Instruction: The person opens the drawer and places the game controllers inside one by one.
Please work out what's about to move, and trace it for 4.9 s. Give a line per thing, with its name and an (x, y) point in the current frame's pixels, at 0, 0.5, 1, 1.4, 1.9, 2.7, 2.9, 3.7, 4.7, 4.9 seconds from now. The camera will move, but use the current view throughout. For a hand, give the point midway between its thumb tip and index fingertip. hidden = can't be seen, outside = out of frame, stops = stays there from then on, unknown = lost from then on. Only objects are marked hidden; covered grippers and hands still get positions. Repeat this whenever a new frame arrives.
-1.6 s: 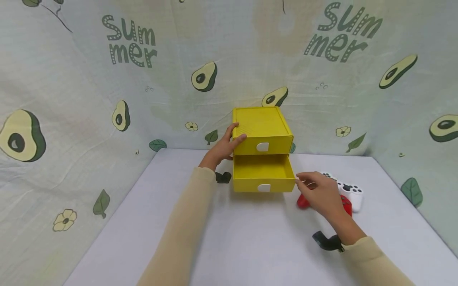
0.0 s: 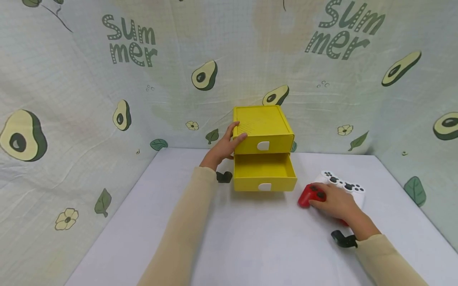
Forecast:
red game controller: (322, 196) (321, 197) (321, 199) (321, 201) (322, 198) (323, 187) (323, 185) (323, 173) (304, 162) (298, 161)
right hand: (315, 197) (315, 198) (316, 200) (316, 201) (316, 198) (319, 186) (319, 184) (321, 174) (300, 158) (294, 156)

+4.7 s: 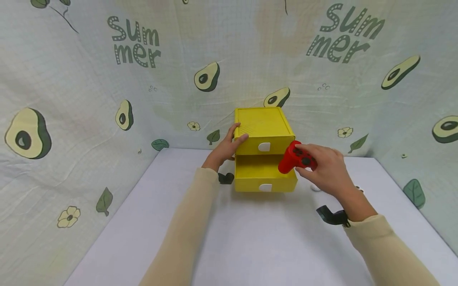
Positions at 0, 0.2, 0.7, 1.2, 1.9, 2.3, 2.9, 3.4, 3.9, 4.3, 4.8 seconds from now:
red game controller: (306, 160) (301, 158) (286, 155) (275, 156) (265, 159) (263, 162) (261, 165) (260, 166) (257, 170) stops
right hand: (301, 159) (295, 157) (280, 154) (269, 154) (260, 159) (258, 163) (256, 166) (254, 168) stops

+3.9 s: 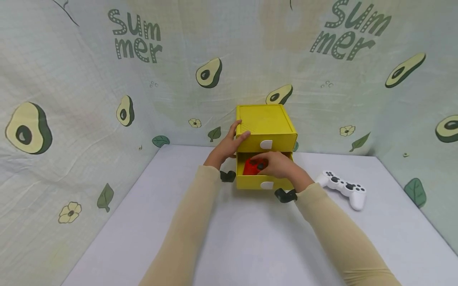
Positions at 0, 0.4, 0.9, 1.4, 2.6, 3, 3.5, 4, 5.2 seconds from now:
red game controller: (260, 168) (259, 167) (259, 170) (269, 165) stops
right hand: (256, 169) (256, 169) (256, 169) (260, 164) (281, 171) (280, 178) (279, 183) (274, 184) (271, 181)

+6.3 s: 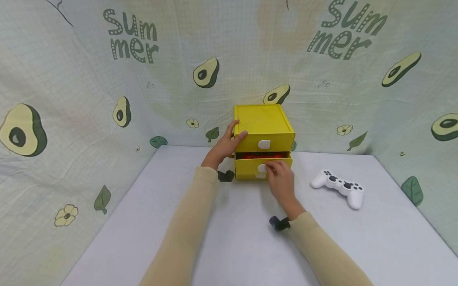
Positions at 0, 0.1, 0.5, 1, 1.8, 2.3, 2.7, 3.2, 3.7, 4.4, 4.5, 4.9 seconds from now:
right hand: (268, 166) (267, 165) (267, 161) (266, 158) (268, 158) (271, 167) (269, 171) (266, 174) stops

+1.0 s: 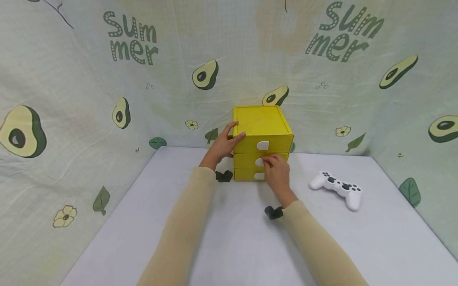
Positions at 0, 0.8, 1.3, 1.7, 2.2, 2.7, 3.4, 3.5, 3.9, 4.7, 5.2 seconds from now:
yellow drawer with white tab: (260, 176) (260, 176) (260, 176) (260, 176) (261, 176) (261, 177) (261, 176) (260, 176) (261, 177) (262, 183) (263, 188)
right hand: (265, 159) (267, 159) (270, 168) (268, 172) (265, 175) (265, 176) (266, 176) (266, 176) (266, 178) (269, 186) (270, 192)

